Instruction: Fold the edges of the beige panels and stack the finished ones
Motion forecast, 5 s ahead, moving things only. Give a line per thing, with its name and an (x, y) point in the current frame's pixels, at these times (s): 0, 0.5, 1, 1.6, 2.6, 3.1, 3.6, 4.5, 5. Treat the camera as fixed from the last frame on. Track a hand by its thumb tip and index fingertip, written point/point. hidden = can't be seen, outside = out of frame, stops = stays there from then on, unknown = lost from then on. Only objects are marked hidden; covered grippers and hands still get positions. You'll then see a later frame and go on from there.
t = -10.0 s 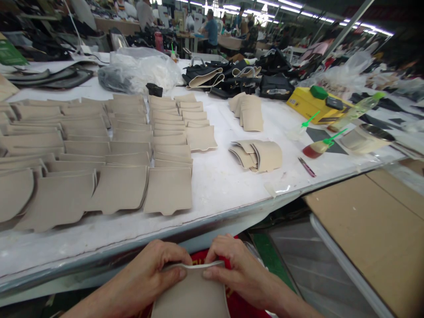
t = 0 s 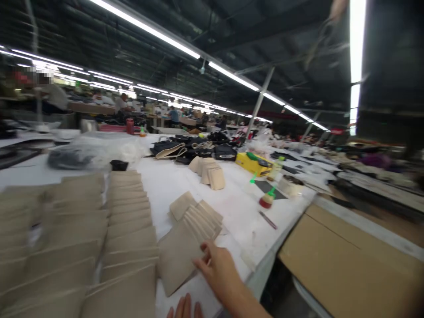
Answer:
beige panel: (179, 257) (214, 297) outside hidden hidden hidden hidden hidden outside
right hand: (191, 261)/(193, 255) (226, 300)/(212, 286) outside outside unknown

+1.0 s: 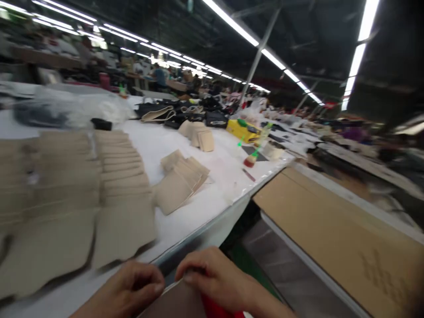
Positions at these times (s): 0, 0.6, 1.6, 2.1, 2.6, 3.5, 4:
beige panel: (176, 303) outside outside outside outside outside outside
left hand: (156, 295)/(148, 316) (142, 306)/(146, 312) (150, 308)/outside outside outside (154, 317)/outside (158, 316)/outside
right hand: (187, 278)/(172, 285) (159, 309)/(151, 309) outside (169, 312)/outside (168, 310)/outside (166, 315)/(169, 316) (177, 308)/(177, 307)

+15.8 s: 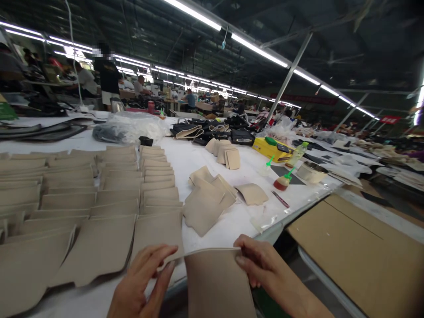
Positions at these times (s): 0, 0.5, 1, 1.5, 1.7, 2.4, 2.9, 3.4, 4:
beige panel: (216, 283) outside outside outside outside outside outside outside outside
left hand: (175, 264)/(179, 252) outside outside outside outside outside outside outside outside
right hand: (236, 256)/(237, 266) outside/(202, 317) outside outside outside outside outside outside outside

